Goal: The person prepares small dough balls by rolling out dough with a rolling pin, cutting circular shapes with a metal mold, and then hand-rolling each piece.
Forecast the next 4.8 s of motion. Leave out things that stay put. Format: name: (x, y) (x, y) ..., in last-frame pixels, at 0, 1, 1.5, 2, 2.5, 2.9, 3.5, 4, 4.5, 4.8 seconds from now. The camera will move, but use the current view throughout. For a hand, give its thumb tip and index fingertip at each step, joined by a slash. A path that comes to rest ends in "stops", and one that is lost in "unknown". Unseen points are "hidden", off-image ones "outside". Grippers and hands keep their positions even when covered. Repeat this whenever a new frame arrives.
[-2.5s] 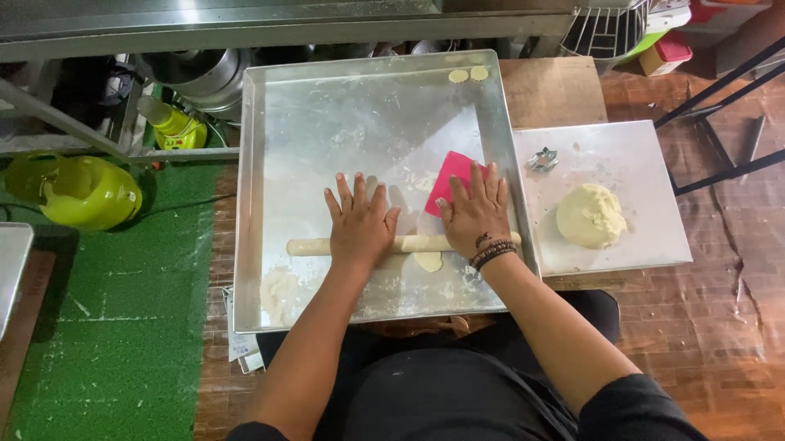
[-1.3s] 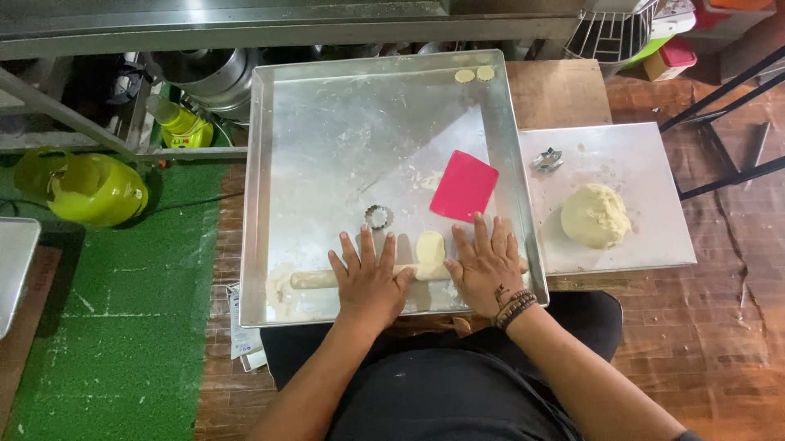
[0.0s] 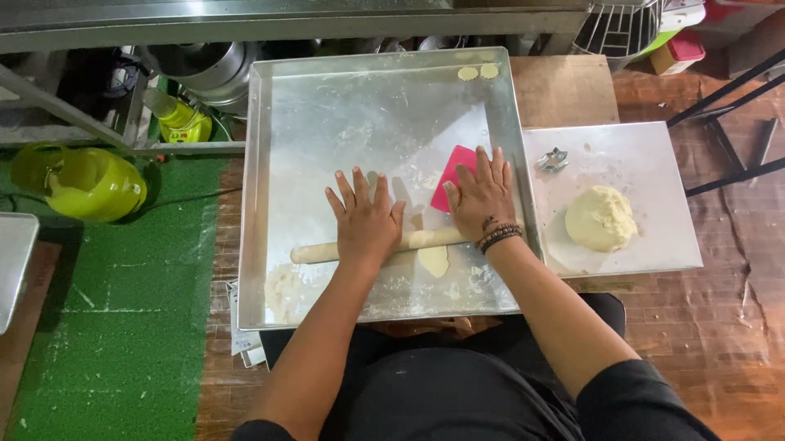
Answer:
wooden rolling pin: (406, 241) (412, 266) (411, 282) (412, 294) (416, 287) stops
pink plastic dough scraper: (460, 179) (460, 179) (460, 179) (460, 179) (460, 179) (460, 179) (459, 185) (462, 187) (451, 239) (450, 238)
round fluted metal cutter: (378, 219) (378, 219) (378, 219) (376, 218) (422, 247) (430, 252) (432, 253) (432, 253) hidden hidden
left hand: (403, 200)/(381, 179) (415, 257)/(399, 229) (417, 294)/(397, 259) (376, 233)/(374, 225) (418, 254)/(415, 257) (424, 262)/(424, 264) (395, 260)/(402, 236) (399, 261)/(402, 240) (393, 239)/(396, 221) (421, 204)/(422, 188)
right hand: (445, 184)/(458, 170) (452, 248)/(464, 217) (455, 279)/(473, 244) (460, 295)/(472, 269) (475, 287)/(479, 265) (473, 286)/(476, 267) (459, 214)/(475, 155) (472, 191)/(486, 164) (469, 227)/(469, 216) (464, 222)/(468, 208)

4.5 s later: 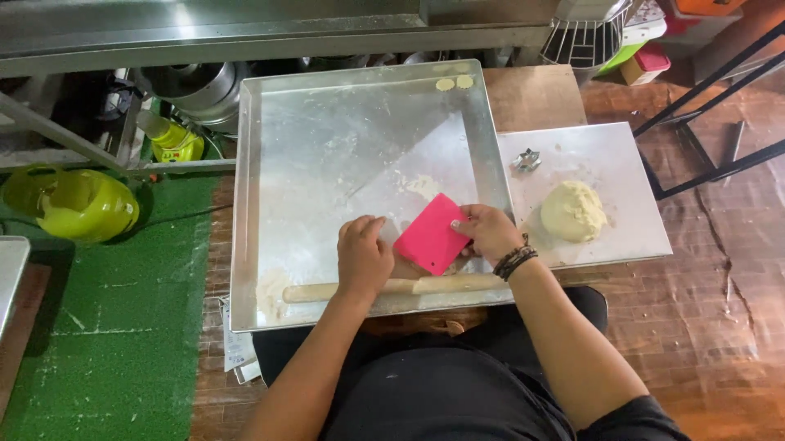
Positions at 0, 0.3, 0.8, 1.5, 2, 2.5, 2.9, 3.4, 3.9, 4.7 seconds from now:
pink plastic dough scraper: (434, 234) (433, 233) (436, 236) (437, 232) (437, 228) (438, 229) (436, 230) (438, 231) (432, 220) (439, 187)
left hand: (381, 239)/(384, 222) (406, 205)/(406, 191) (451, 206)/(425, 181) (448, 201)/(423, 178) (448, 200)/(418, 177) (451, 200)/(422, 177) (442, 198)/(412, 180) (447, 203)/(419, 180) (417, 183)/(398, 167) (392, 263)/(391, 253)
right hand: (453, 225)/(452, 216) (448, 222)/(451, 209) (451, 213)/(440, 204) (456, 214)/(451, 210) (456, 218)/(452, 210) (456, 216)/(455, 209) (453, 221)/(452, 210) (448, 220)/(452, 209) (453, 217)/(457, 210) (426, 248)/(429, 236)

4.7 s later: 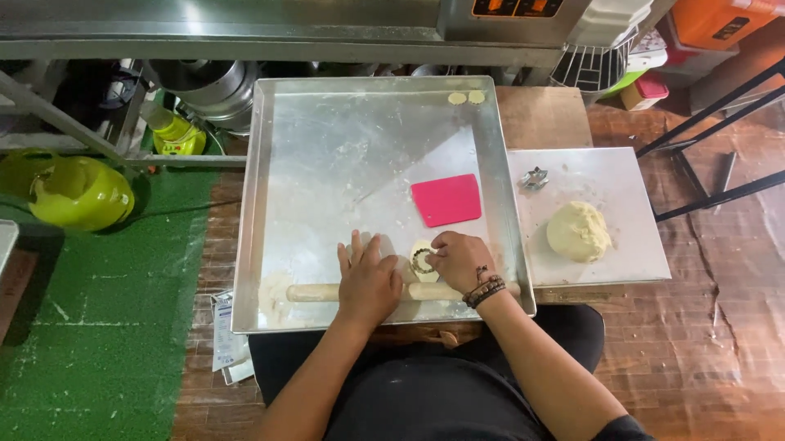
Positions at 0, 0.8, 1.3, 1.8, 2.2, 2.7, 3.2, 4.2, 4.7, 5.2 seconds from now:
round fluted metal cutter: (424, 260) hidden hidden (466, 246) stops
flattened oval dough sheet: (423, 262) (423, 262) (422, 265) (421, 265) (420, 266) (427, 274) (444, 274) hidden hidden hidden
left hand: (397, 272)/(396, 262) (400, 288)/(393, 276) (400, 288)/(392, 275) (401, 288)/(391, 273) (400, 287)/(392, 273) (401, 287)/(392, 276) (403, 286)/(393, 276) stops
right hand: (431, 259)/(434, 247) (446, 241)/(438, 236) (426, 247)/(425, 244) (425, 250)/(425, 249) (425, 250)/(425, 251) (431, 276)/(431, 273) (463, 265)/(457, 264) (579, 220)/(578, 219) (471, 224)/(470, 211) (437, 222)/(425, 180)

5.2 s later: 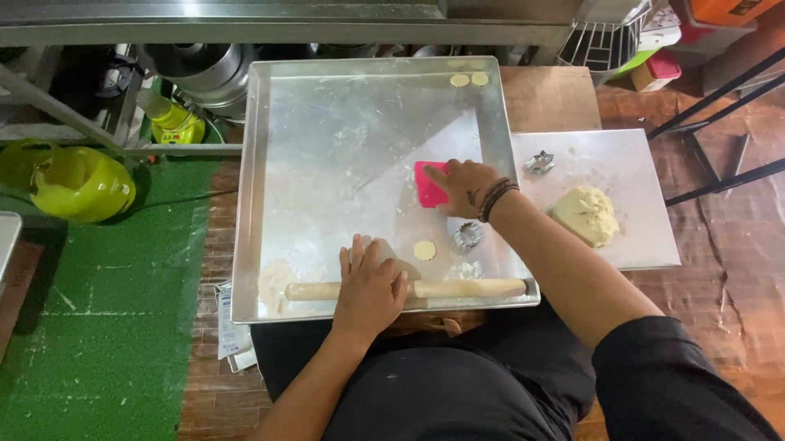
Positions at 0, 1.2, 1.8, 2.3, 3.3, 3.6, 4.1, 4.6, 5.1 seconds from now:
pink plastic dough scraper: (446, 184) (469, 199) (465, 238) (463, 233) (457, 232) (462, 234) (456, 227) (449, 230) (445, 237)
right hand: (441, 208)/(428, 165) (472, 181)/(480, 146) (466, 219)/(481, 206) (464, 215)/(479, 199) (456, 215)/(469, 200) (459, 216)/(472, 199) (454, 211)/(468, 194) (447, 216)/(461, 201) (444, 220)/(457, 205)

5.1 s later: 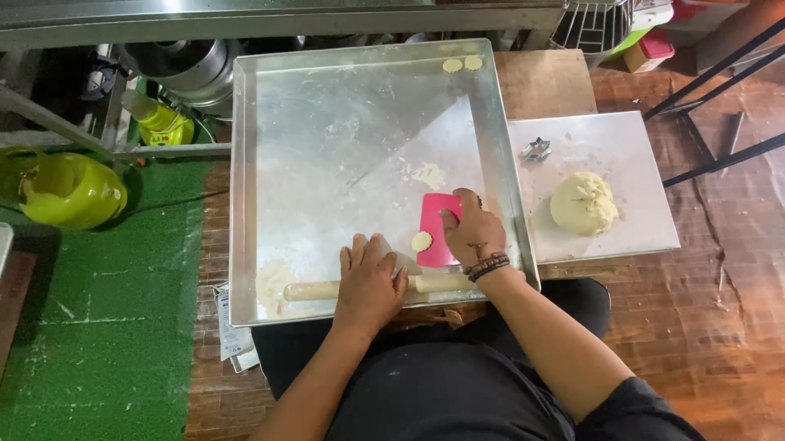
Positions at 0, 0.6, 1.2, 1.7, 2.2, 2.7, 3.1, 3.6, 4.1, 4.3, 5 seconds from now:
pink plastic dough scraper: (443, 230) (424, 230) (449, 202) (455, 99) (416, 149) (414, 111) (422, 85) (415, 102) (425, 91) (429, 94) (441, 88)
small scalloped dough disc: (421, 241) (403, 247) (423, 208) (429, 97) (416, 98) (417, 91) (424, 67) (416, 66) (423, 67) (428, 68) (434, 60)
left hand: (406, 269)/(395, 258) (402, 264)/(394, 249) (393, 270)/(381, 250) (402, 278)/(387, 250) (402, 275)/(388, 253) (403, 274)/(388, 257) (403, 275)/(388, 255) (403, 275)/(388, 255) stops
right hand: (441, 213)/(453, 197) (420, 211)/(431, 193) (461, 187)/(471, 170) (476, 79)/(478, 97) (436, 144)/(433, 149) (432, 116)/(429, 120) (441, 89)/(446, 87) (434, 105)/(430, 109) (435, 105)/(426, 89) (436, 115)/(437, 115) (451, 102)/(452, 100)

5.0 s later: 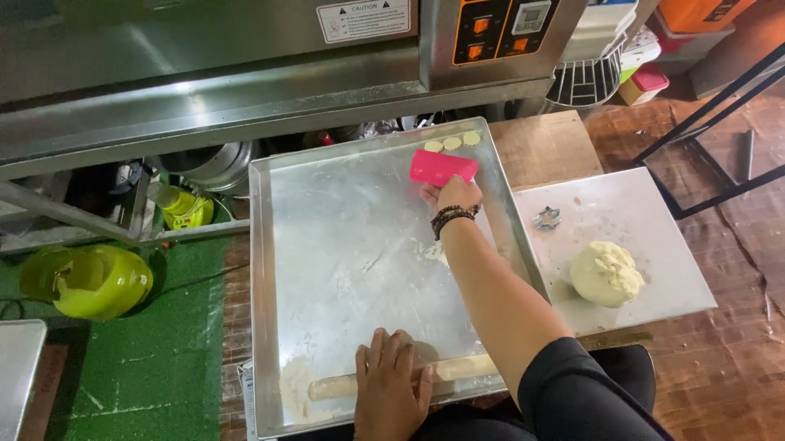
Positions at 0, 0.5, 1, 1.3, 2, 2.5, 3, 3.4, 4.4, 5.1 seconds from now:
pink plastic dough scraper: (443, 169) (422, 174) (412, 177) (409, 194) (434, 250) stops
right hand: (454, 183)/(455, 178) (439, 180)/(444, 176) (431, 180)/(431, 174) (429, 206)/(429, 206) (522, 273)/(513, 267) (597, 273)/(601, 261) (610, 265)/(609, 278) (602, 279)/(610, 254) (623, 261)/(600, 274) (617, 283)/(609, 261)

